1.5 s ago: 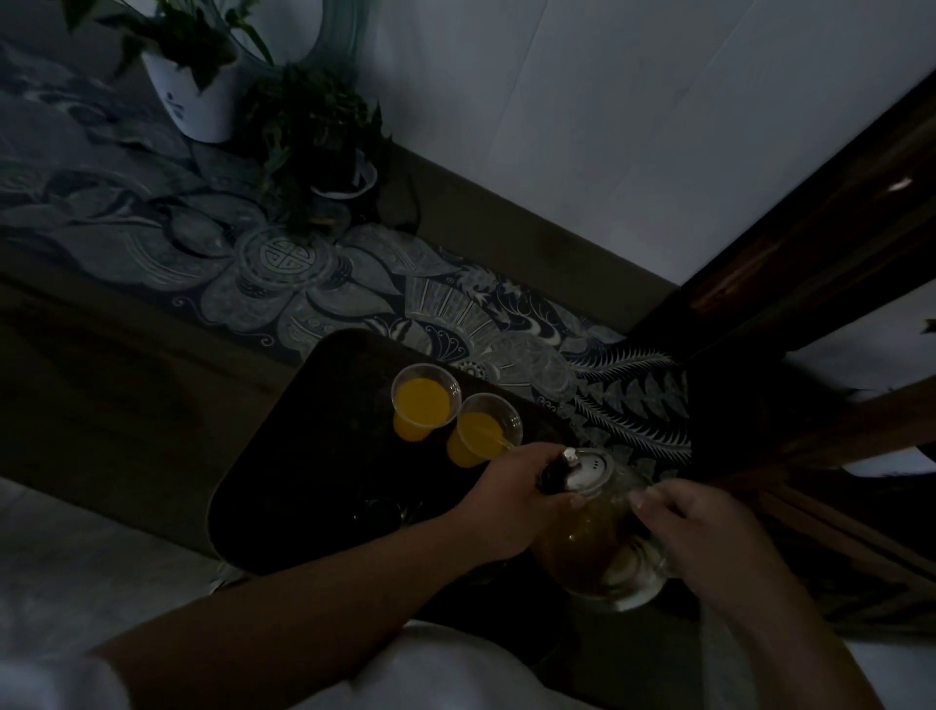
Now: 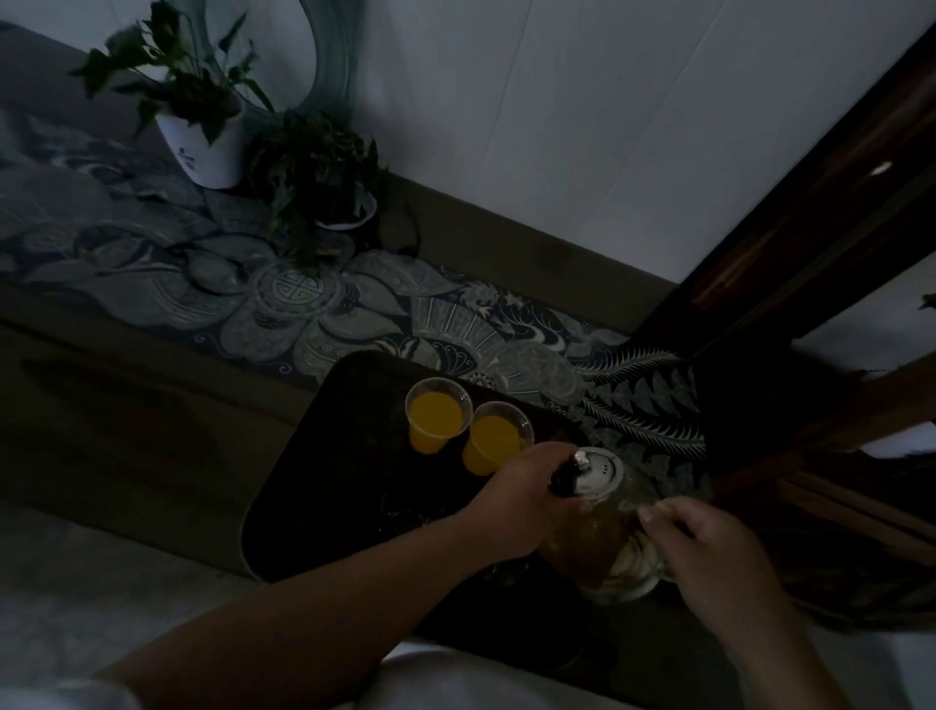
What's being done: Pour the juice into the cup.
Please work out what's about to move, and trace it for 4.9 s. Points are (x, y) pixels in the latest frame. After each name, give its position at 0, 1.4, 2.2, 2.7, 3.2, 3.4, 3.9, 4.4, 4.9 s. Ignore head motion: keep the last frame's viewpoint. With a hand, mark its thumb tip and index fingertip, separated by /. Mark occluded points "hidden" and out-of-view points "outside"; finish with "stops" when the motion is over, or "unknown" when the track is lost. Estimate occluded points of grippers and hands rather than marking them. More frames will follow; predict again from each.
glass teapot with metal lid: (607, 530) (613, 632) (558, 700) outside outside outside (559, 709) stops
left hand: (588, 496)/(590, 456) (618, 616)/(622, 535) (568, 664)/(582, 599) (565, 662)/(579, 608) (564, 660)/(573, 627) (563, 659)/(571, 630) (564, 640)/(574, 612) (571, 636)/(575, 624) (568, 637)/(568, 630)
right hand: (638, 506)/(635, 540) (652, 662)/outside outside (597, 699)/outside (594, 696)/outside (596, 689)/outside (601, 676)/outside (612, 667)/(607, 698) (609, 665)/(621, 656)

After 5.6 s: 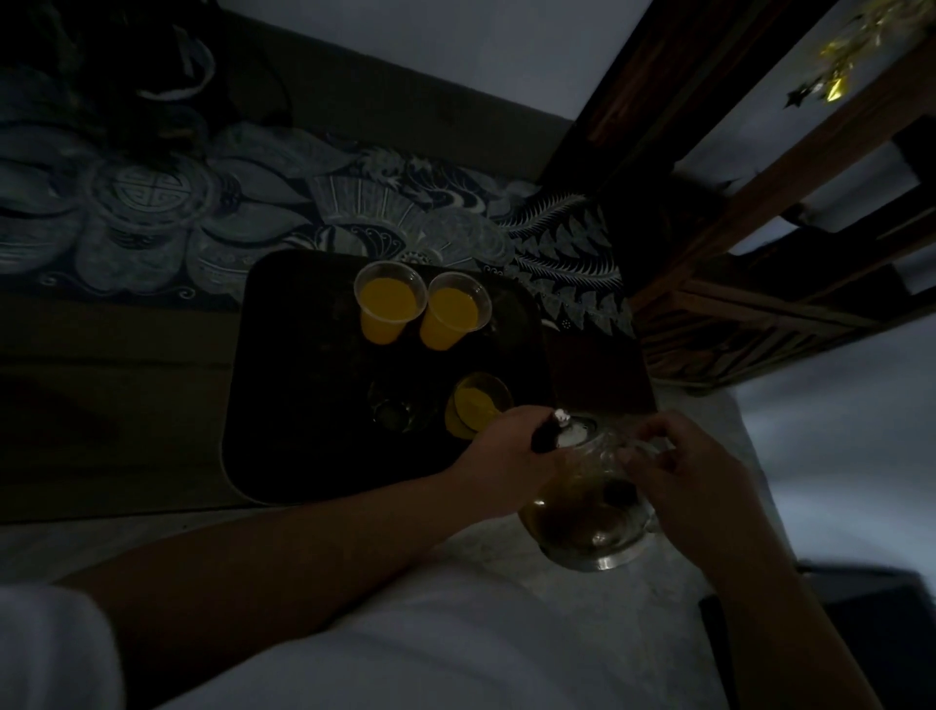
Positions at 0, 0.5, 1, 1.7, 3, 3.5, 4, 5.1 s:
glass teapot with metal lid: (585, 495) (581, 500) (573, 512) (564, 501) (488, 480) (485, 473) (486, 468) (504, 471)
left hand: (571, 443)/(569, 438) (569, 448)/(566, 433) (572, 466)/(567, 441) (570, 463)/(566, 409) (485, 432)/(476, 412) (475, 427)/(467, 405) (477, 422)/(471, 405) (489, 420)/(483, 411)
right hand: (620, 448)/(624, 436) (615, 460)/(626, 448) (613, 490)/(627, 484) (619, 502)/(630, 493) (533, 443)/(537, 446) (517, 431)/(520, 421) (518, 421)/(521, 413) (526, 417)/(530, 409)

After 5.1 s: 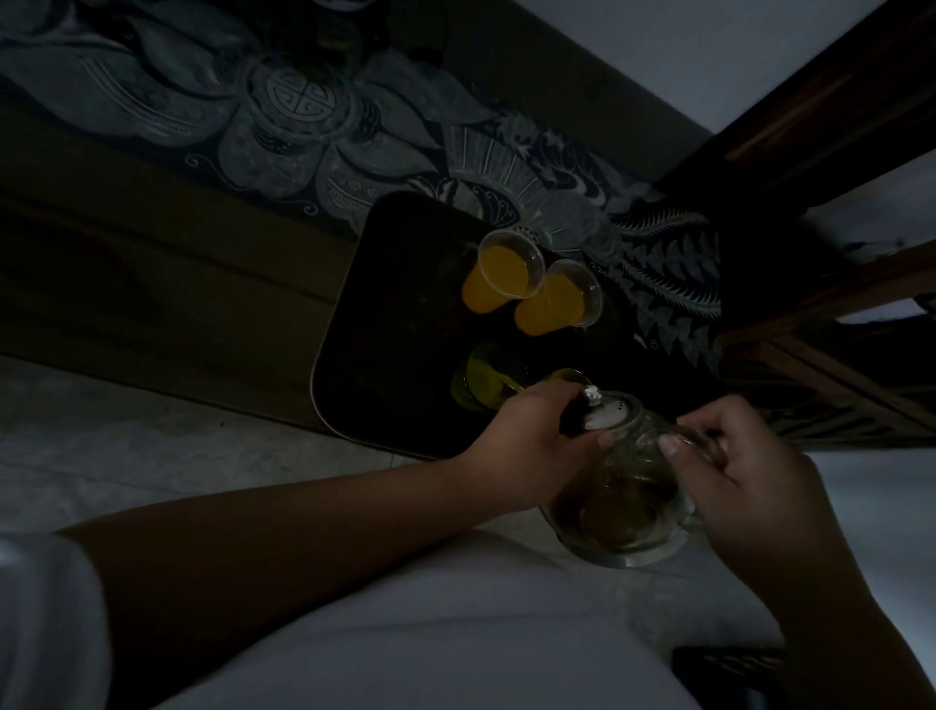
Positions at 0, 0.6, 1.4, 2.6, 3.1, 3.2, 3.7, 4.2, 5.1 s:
glass teapot with metal lid: (616, 483) (622, 483) (632, 486) (611, 493) (586, 493) (581, 491) (601, 487) (580, 425) (309, 214)
left hand: (608, 427)/(599, 414) (611, 425)/(604, 417) (612, 421)/(605, 417) (607, 437)/(601, 416) (599, 455)/(595, 418) (602, 461)/(600, 422) (629, 477)/(641, 404) (625, 427)/(642, 333) (315, 215)/(322, 116)
right hand: (663, 438)/(670, 431) (666, 431)/(676, 430) (668, 424)/(680, 427) (662, 451)/(674, 459) (649, 488)/(659, 484) (645, 496)/(655, 491) (663, 508)/(678, 557) (669, 451)/(674, 508) (348, 246)/(345, 279)

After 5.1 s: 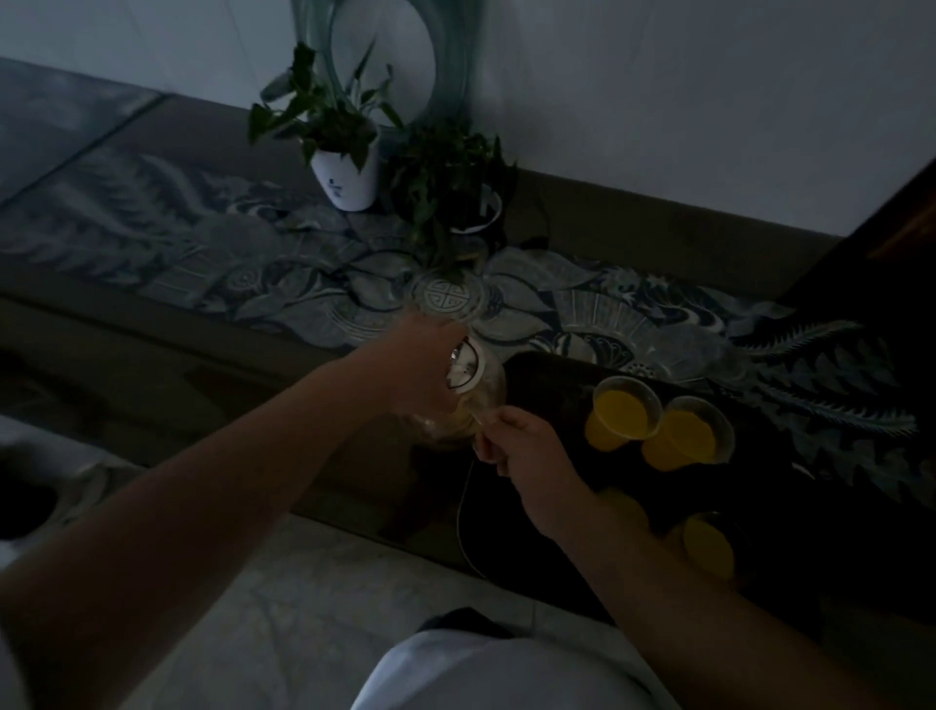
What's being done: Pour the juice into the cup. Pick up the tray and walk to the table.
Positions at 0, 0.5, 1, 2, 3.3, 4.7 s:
glass teapot with metal lid: (455, 391) (409, 393) (396, 398) (396, 395) (396, 395) hidden
black serving tray: (636, 498) (636, 498) (636, 498) (641, 493) (646, 524) outside
clear plastic cup of juice: (622, 413) (622, 413) (622, 413) (622, 413) (631, 435) outside
clear plastic cup of juice: (689, 435) (689, 435) (689, 435) (689, 435) (708, 470) outside
clear drinking glass: (703, 547) (703, 547) (703, 547) (703, 547) (713, 599) outside
greenish drinking glass: (620, 512) (620, 512) (620, 512) (620, 512) (619, 549) outside
left hand: (460, 399)/(464, 330) (402, 407)/(437, 341) (377, 397)/(421, 346) (525, 445)/(501, 426) (521, 427)/(497, 434) outside
right hand: (483, 419)/(482, 446) (405, 419)/(397, 433) (371, 425)/(368, 438) (755, 457)/(784, 443) (810, 565)/(821, 594) unknown

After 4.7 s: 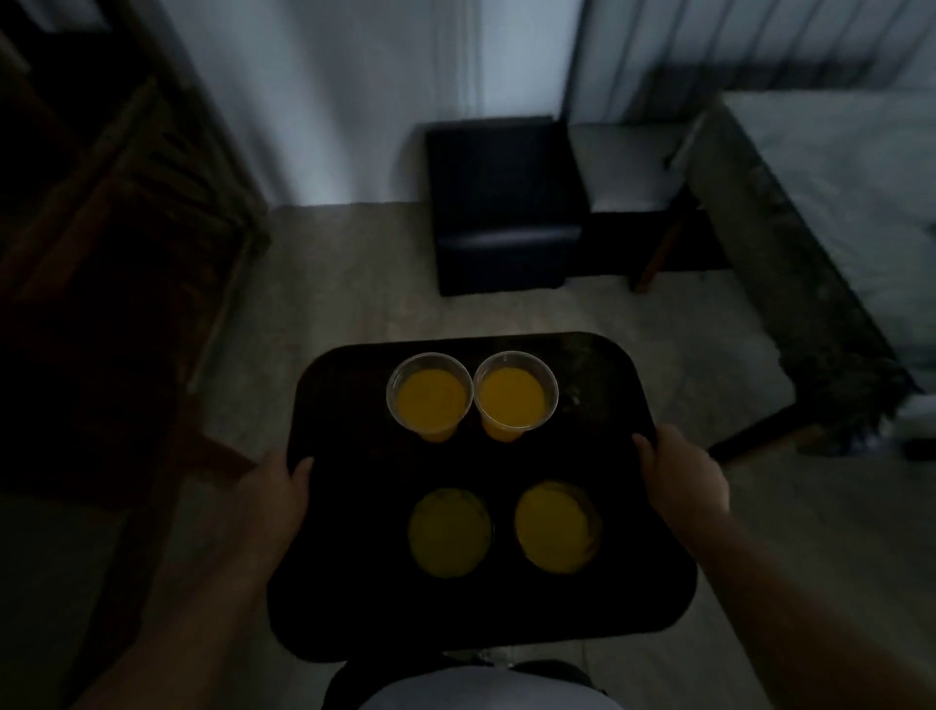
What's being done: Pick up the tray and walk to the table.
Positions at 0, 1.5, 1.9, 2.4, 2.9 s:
black serving tray: (477, 490) outside outside outside outside
clear plastic cup of juice: (431, 397) outside outside outside outside
clear plastic cup of juice: (513, 395) outside outside outside outside
clear drinking glass: (557, 527) outside outside outside outside
greenish drinking glass: (449, 531) outside outside outside outside
left hand: (305, 456)/(282, 463) outside outside outside outside
right hand: (639, 435)/(653, 448) outside outside outside outside

